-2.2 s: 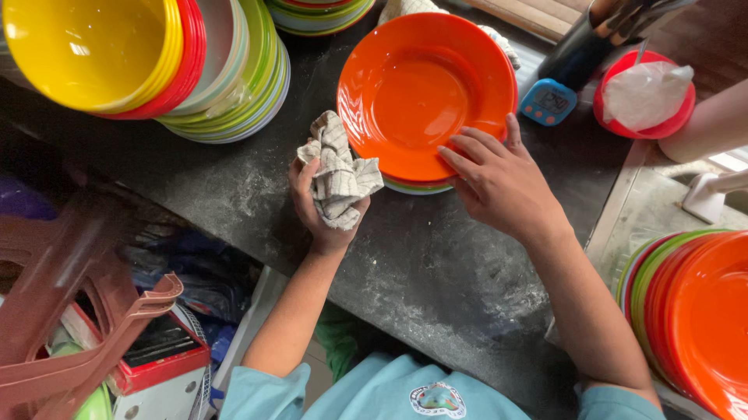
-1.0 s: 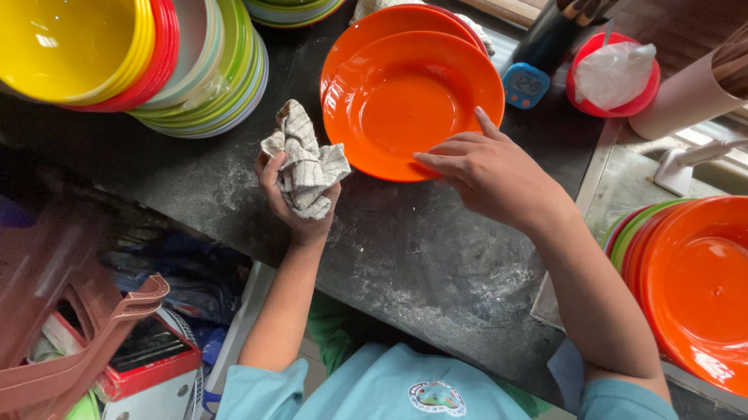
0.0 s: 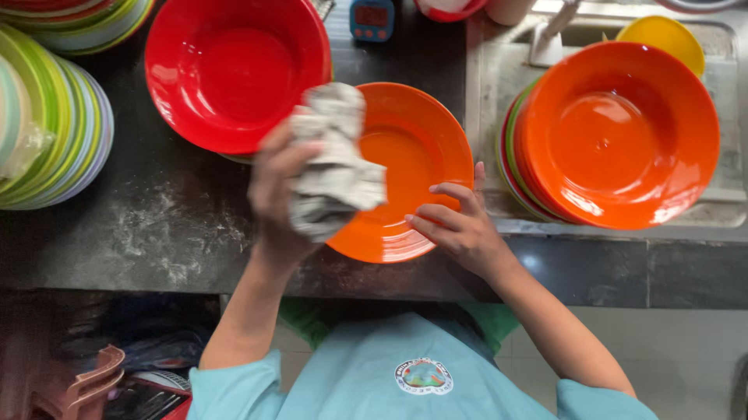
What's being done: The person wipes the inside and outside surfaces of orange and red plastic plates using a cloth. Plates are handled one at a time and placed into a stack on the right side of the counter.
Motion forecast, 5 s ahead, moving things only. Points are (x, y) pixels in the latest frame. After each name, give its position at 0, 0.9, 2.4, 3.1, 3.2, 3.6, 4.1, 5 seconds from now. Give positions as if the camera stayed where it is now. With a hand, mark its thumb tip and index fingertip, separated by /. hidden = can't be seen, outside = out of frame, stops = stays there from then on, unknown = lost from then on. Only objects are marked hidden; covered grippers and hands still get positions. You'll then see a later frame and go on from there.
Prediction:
orange plastic plate: (386, 171) (404, 181) (395, 197) (398, 186) stops
grey-white striped cloth: (332, 161) (408, 180) (399, 209) (386, 177) (389, 176) (385, 173) (387, 178) (403, 178)
left hand: (373, 198)/(318, 147) (433, 232)/(422, 164) (408, 248)/(414, 197) (398, 216)/(396, 167) (427, 220)/(405, 164) (404, 209)/(403, 159) (405, 210)/(409, 152) (423, 211)/(411, 150)
right hand: (429, 235)/(411, 221) (439, 232)/(445, 207) (429, 235)/(475, 161) stops

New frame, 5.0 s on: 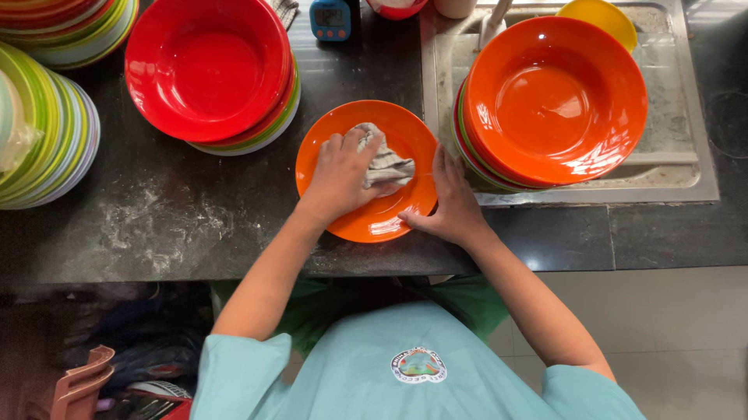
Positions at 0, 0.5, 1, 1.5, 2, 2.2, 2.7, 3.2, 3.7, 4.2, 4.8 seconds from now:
grey-white striped cloth: (374, 161) (378, 158) (373, 153) (387, 152) (386, 160) (367, 186) (365, 181) (368, 175) (361, 171) (359, 168) (362, 150)
left hand: (395, 191)/(380, 134) (389, 187)/(388, 138) (391, 180)/(390, 136) (389, 180)/(402, 136) (380, 192)/(399, 145) (373, 215)/(379, 166) (381, 215)/(380, 163) (376, 210)/(381, 152) (368, 209)/(376, 150) (370, 205)/(372, 148) (366, 186)/(377, 131)
right hand: (403, 218)/(443, 141) (403, 217)/(442, 141) (403, 215)/(443, 141) (402, 219)/(443, 141) (403, 219)/(443, 139) (403, 221)/(440, 140) (402, 219)/(441, 140) (403, 213)/(445, 136) (406, 208)/(438, 142) (406, 198)/(437, 152) (410, 192)/(434, 160)

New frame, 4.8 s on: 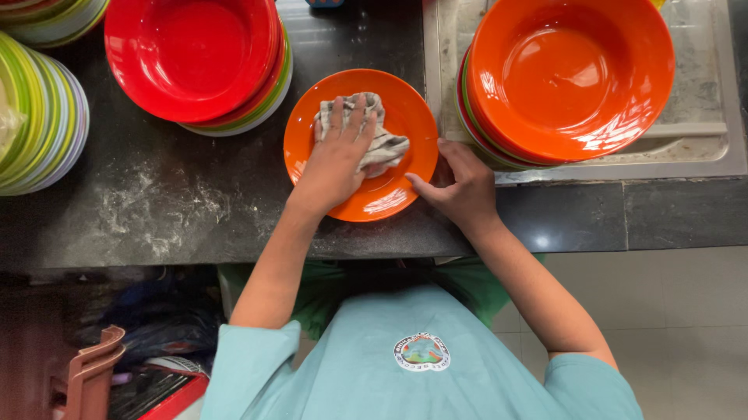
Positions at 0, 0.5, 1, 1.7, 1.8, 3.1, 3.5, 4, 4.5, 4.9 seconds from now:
orange plastic plate: (361, 145) (362, 146) (363, 151) (361, 157) stops
grey-white striped cloth: (361, 134) (376, 140) (372, 134) (382, 160) (369, 157) (388, 157) (396, 153) (397, 155) (394, 161) (388, 141)
left hand: (367, 172)/(376, 113) (380, 177)/(393, 118) (370, 169)/(391, 113) (372, 197)/(403, 147) (362, 189)/(393, 138) (381, 196)/(407, 144) (396, 193)/(412, 136) (389, 198)/(410, 141) (383, 200)/(410, 148) (389, 184)/(413, 133)
right hand: (412, 178)/(437, 143) (412, 187)/(429, 134) (414, 188)/(434, 128) (411, 194)/(433, 128) (411, 195)/(433, 128) (408, 199)/(432, 124) (405, 206)/(431, 125) stops

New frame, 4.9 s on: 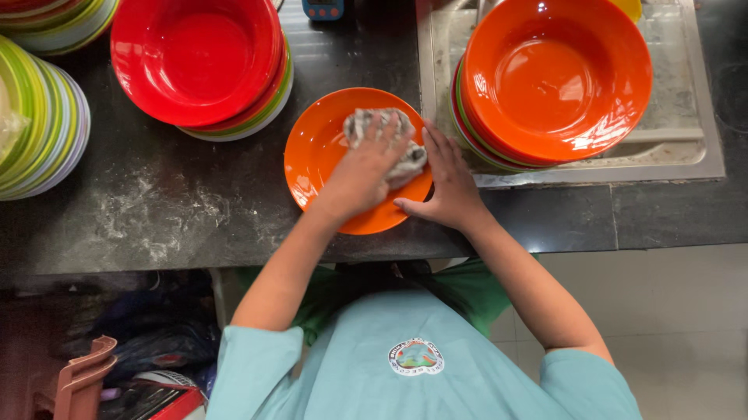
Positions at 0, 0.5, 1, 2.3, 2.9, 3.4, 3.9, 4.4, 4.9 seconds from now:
orange plastic plate: (359, 161) (359, 161) (360, 162) (361, 160) (350, 168) (361, 130) (336, 163) (357, 157) (381, 171)
grey-white striped cloth: (386, 144) (375, 156) (383, 164) (384, 156) (368, 173) (341, 134) (272, 143) (245, 167) (292, 145)
left hand: (386, 186)/(409, 136) (398, 199)/(397, 141) (393, 203)/(397, 154) (398, 185)/(388, 136) (364, 203)/(369, 143) (367, 168)/(327, 106) (312, 158)/(326, 128) (287, 197)/(306, 164) (336, 164)/(287, 119)
right hand: (399, 206)/(424, 128) (398, 203)/(426, 126) (398, 204)/(425, 127) (397, 209)/(425, 127) (413, 189)/(425, 130) (439, 171)/(434, 138) (394, 237)/(387, 219) (399, 239)/(439, 169) (424, 168)/(451, 132)

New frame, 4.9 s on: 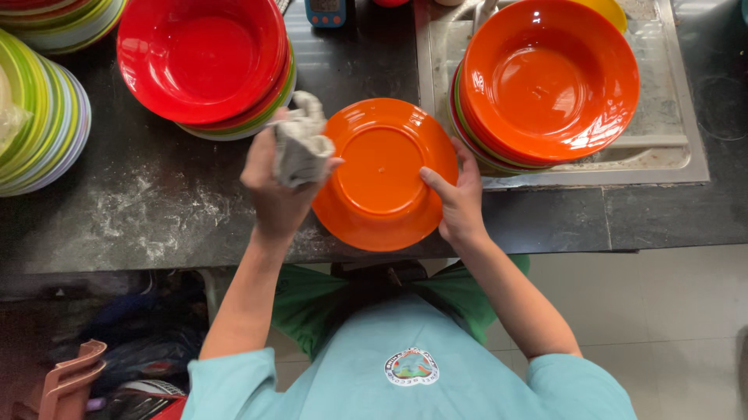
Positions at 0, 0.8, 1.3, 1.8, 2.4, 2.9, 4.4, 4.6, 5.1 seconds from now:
orange plastic plate: (383, 174) (374, 154) (379, 150) (378, 140) (375, 147) stops
grey-white striped cloth: (300, 142) (391, 134) (369, 140) (359, 140) (399, 106) (389, 115) (376, 141) (375, 141) (361, 144)
left hand: (342, 161)/(297, 118) (390, 171)/(398, 122) (373, 196)/(365, 99) (359, 186)/(351, 85) (356, 194)/(352, 92) (356, 193)/(354, 95) (358, 191)/(352, 95) (358, 191)/(353, 95) (355, 185)/(352, 93)
right hand: (425, 170)/(450, 137) (420, 155)/(437, 121) (366, 166)/(355, 97) (360, 178)/(344, 152) (392, 137)/(382, 112) (388, 150)/(373, 116) (371, 165)/(368, 119) (374, 163)/(370, 118) (365, 170)/(347, 117)

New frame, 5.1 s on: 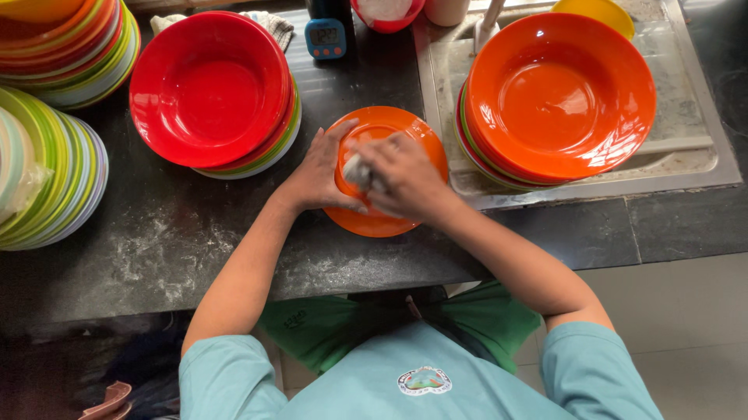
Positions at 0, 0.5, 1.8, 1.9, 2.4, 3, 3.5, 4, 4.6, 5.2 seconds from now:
grey-white striped cloth: (365, 171) (359, 180) (380, 150) (366, 174) (367, 174) (384, 148) (382, 150) (370, 166) (362, 177) (379, 151)
right hand: (370, 196)/(349, 147) (364, 203)/(354, 191) (376, 178)/(362, 142) (364, 203)/(347, 169) (369, 206)/(348, 164) (381, 179)/(365, 131) (382, 178)/(366, 129) (369, 191)/(356, 147) (362, 205)/(344, 165) (376, 178)/(365, 132)

